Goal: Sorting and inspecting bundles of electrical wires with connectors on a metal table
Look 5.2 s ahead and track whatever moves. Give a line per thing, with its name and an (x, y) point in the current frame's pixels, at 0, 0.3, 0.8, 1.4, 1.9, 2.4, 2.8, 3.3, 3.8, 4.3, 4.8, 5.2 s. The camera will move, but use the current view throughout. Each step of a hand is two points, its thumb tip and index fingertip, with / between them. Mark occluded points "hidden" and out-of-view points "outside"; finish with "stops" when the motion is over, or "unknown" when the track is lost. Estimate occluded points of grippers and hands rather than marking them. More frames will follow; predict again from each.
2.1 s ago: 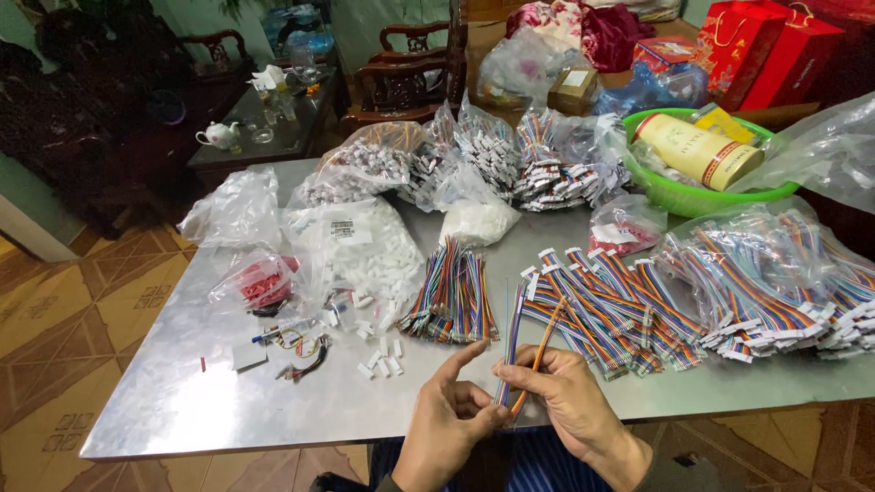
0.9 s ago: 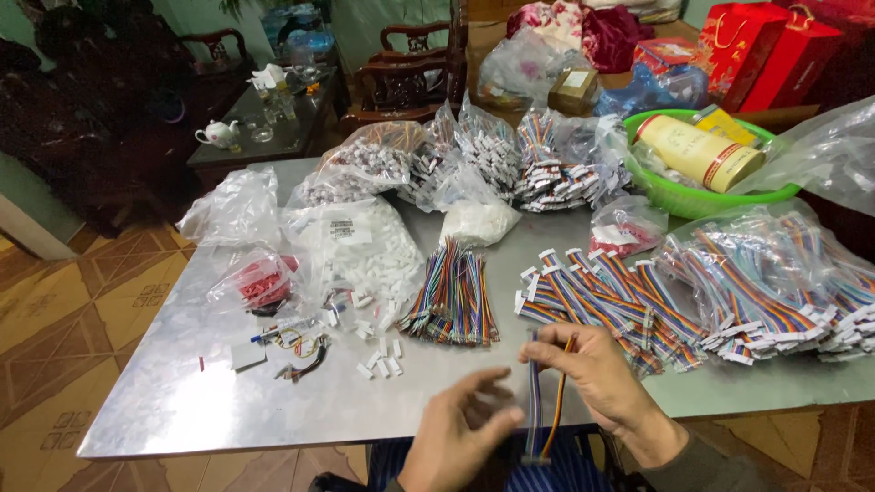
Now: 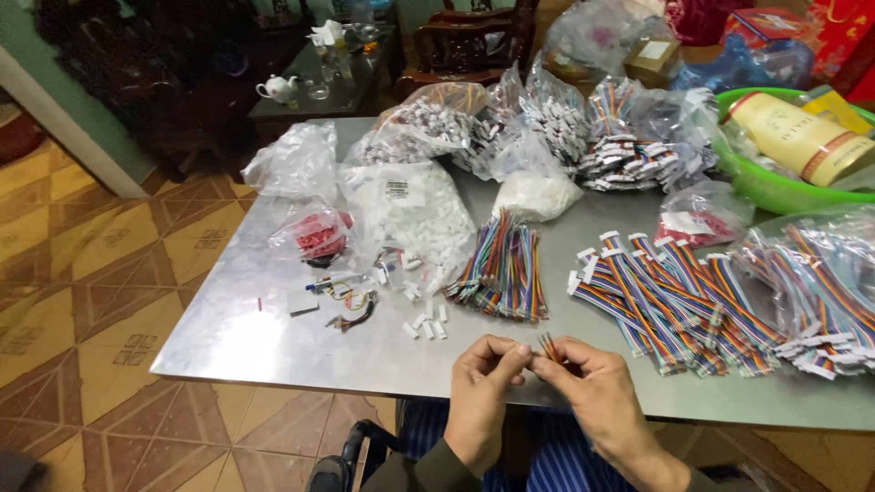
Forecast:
rainbow ribbon cable: (561, 383) (586, 381) (585, 379) (568, 355) (550, 343) (552, 345) stops
small white connector housing: (443, 313) (458, 316) (485, 322) (521, 330) (525, 331) (527, 332) (528, 331) (531, 336) stops
left hand: (527, 347)/(524, 358) (468, 324)/(437, 313) (458, 303)/(447, 303) (525, 335)/(522, 332) (519, 327)/(530, 318) (522, 327)/(531, 319) (522, 328)/(532, 321) (526, 332)/(533, 325) (528, 345)/(534, 327) stops
right hand: (532, 361)/(542, 376) (550, 343)/(546, 348) (545, 343)/(553, 359) (545, 344)/(548, 359) (539, 347)/(537, 356) (539, 347)/(537, 357) (541, 347)/(540, 357) (542, 347)/(552, 368) (547, 355)/(555, 373) (538, 346)/(545, 362) (539, 345)/(530, 354) (534, 352)/(540, 368)

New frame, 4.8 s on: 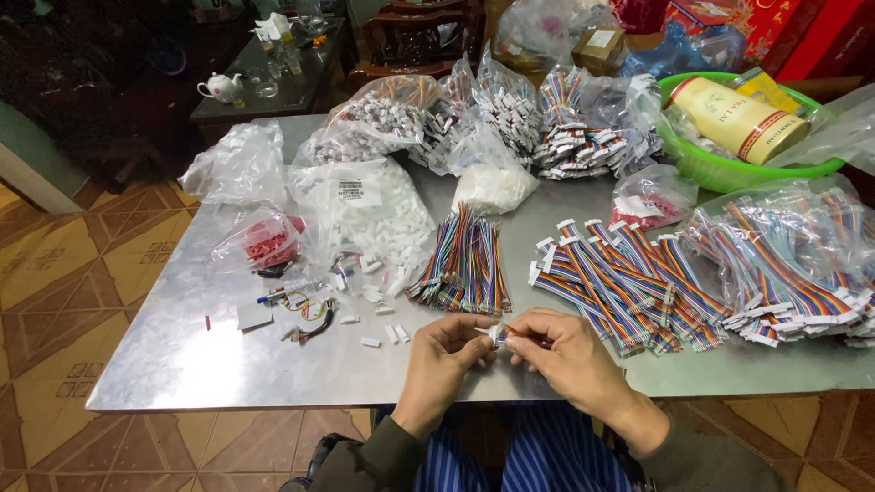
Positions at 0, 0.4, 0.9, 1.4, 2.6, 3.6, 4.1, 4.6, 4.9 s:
rainbow ribbon cable: (517, 339) (522, 341) (513, 344) (509, 338) (499, 342) (497, 298) (538, 335) (522, 387) (528, 384)
small white connector housing: (495, 333) (495, 334) (492, 340) (494, 330) (489, 331) (488, 233) (537, 266) (548, 440) (569, 429)
left hand: (493, 338)/(499, 326) (492, 337)/(498, 325) (490, 340)/(497, 327) (490, 327)/(491, 347) (483, 328)/(479, 352) (515, 359)/(500, 368) (545, 405)/(525, 404) (509, 342)/(499, 317) (498, 336)/(495, 345)
right hand: (505, 340)/(497, 350) (501, 347)/(508, 363) (502, 348)/(505, 364) (498, 343)/(505, 362) (489, 347)/(497, 360) (504, 347)/(506, 351) (546, 306)/(549, 304) (501, 347)/(513, 360) (503, 351)/(506, 356)

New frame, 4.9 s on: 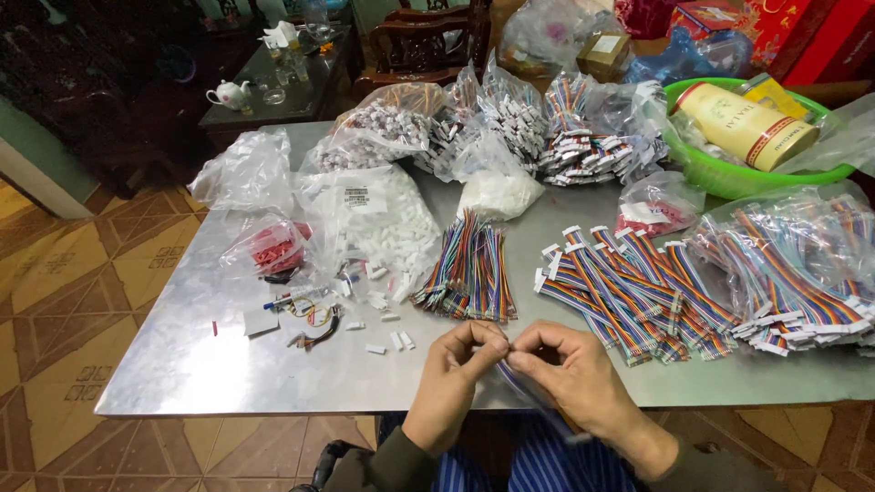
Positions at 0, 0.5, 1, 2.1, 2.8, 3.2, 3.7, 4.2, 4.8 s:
rainbow ribbon cable: (536, 392) (553, 390) (558, 407) (558, 408) (555, 397) (556, 397) (555, 397) (528, 370) (524, 364)
small white connector housing: (578, 439) (603, 430) (601, 477) (603, 482) (609, 458) (612, 456) (613, 457) hidden hidden
left hand: (506, 343)/(502, 352) (503, 347)/(504, 347) (495, 339)/(498, 327) (505, 348)/(502, 330) (502, 344)/(499, 335) stops
right hand: (511, 358)/(514, 363) (521, 343)/(522, 350) (518, 349)/(521, 359) (521, 350)/(524, 361) (517, 344)/(512, 347) stops

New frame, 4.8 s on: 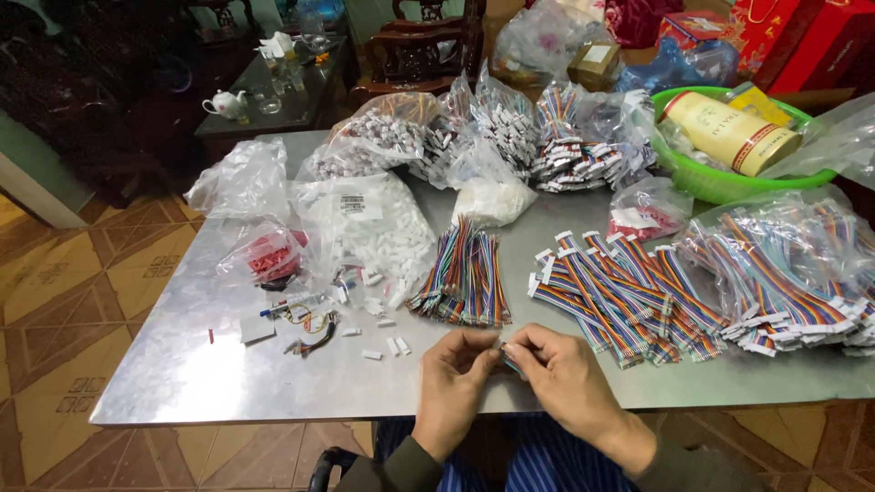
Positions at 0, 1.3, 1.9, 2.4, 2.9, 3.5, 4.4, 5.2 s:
rainbow ribbon cable: (517, 366) (609, 287) stops
rainbow ribbon cable: hidden (489, 282) (500, 311) (507, 332) (519, 323) (536, 336) (519, 413) (528, 392)
left hand: (498, 352)/(495, 343) (486, 338)/(482, 325) (508, 358)/(499, 365) (505, 360)/(494, 364) (507, 371)/(503, 374) (517, 390)/(507, 393) (503, 360)/(492, 362) (489, 351)/(487, 354)
right hand: (506, 349)/(513, 364) (489, 301)/(500, 286) (516, 325)/(501, 344) (510, 347)/(509, 353) (499, 357)/(494, 357) (520, 331)/(522, 326) (493, 382)/(500, 389) (492, 360)/(490, 363)

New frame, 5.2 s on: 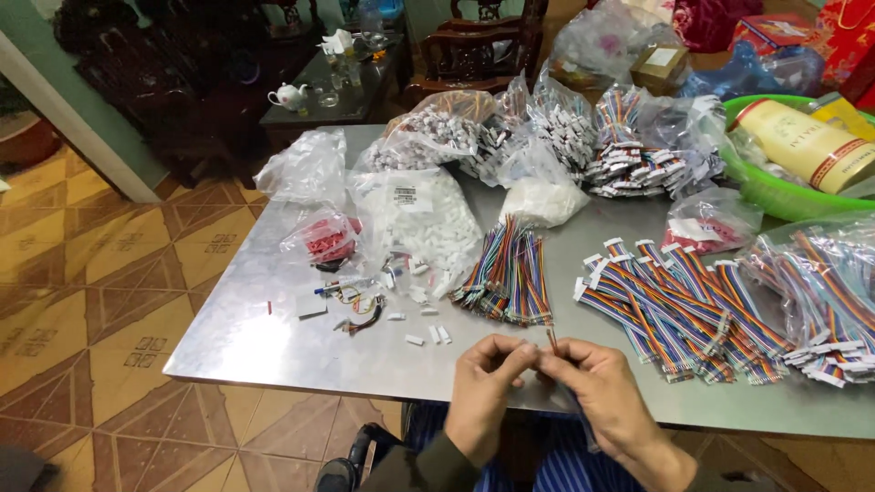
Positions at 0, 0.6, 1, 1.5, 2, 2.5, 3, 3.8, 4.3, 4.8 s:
rainbow ribbon cable: (570, 394) (595, 379) (572, 351) (562, 344) (561, 346) (566, 350) (563, 353) stops
small white connector housing: (414, 339) (481, 340) (531, 342) (531, 328) (535, 330) (539, 338) stops
left hand: (533, 349)/(531, 352) (411, 333)/(408, 334) (536, 350)/(532, 337) (527, 331)/(535, 313) (528, 329)/(534, 322) (534, 336)/(540, 328) (532, 353)/(537, 337) stops
right hand: (534, 359)/(532, 361) (557, 343)/(560, 353) (553, 344)/(551, 360) (554, 344)/(547, 346) (551, 346)/(547, 351) (555, 350)/(565, 371) (546, 356)/(552, 369) stops

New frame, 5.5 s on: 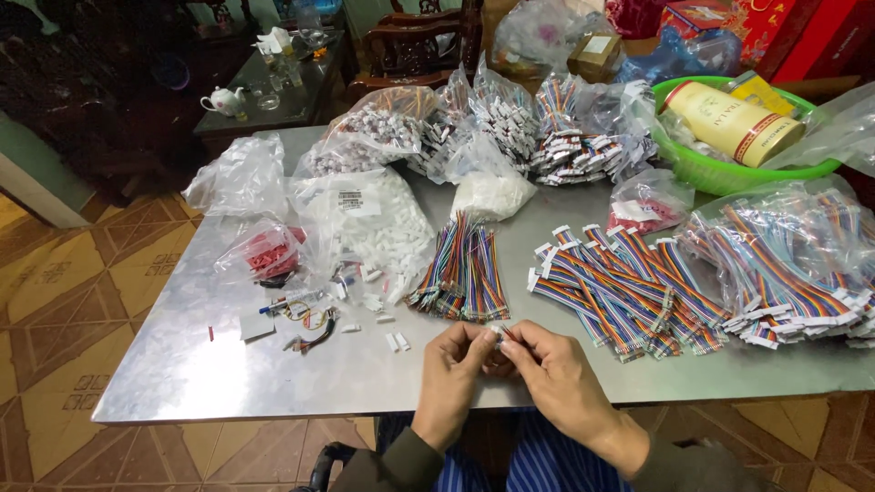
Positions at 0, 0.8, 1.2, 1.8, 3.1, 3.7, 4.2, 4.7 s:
rainbow ribbon cable: (513, 344) (535, 384) (526, 375) (499, 307) (530, 410) (550, 386) (548, 400) (549, 399)
small white connector housing: (495, 329) (495, 329) (493, 332) (483, 250) (570, 468) (603, 432) (593, 468) (596, 467)
left hand: (493, 332)/(498, 343) (487, 327)/(484, 347) (489, 333)/(487, 351) (522, 363)/(515, 379) (504, 343)/(497, 342) (498, 347)/(498, 345) (486, 335)/(491, 328) (487, 335)/(492, 328)
right hand: (502, 345)/(501, 361) (498, 340)/(496, 352) (494, 349)/(503, 364) (506, 342)/(505, 346) (498, 363)/(510, 370) (518, 332)/(517, 339) (507, 344)/(507, 354) (507, 342)/(509, 353)

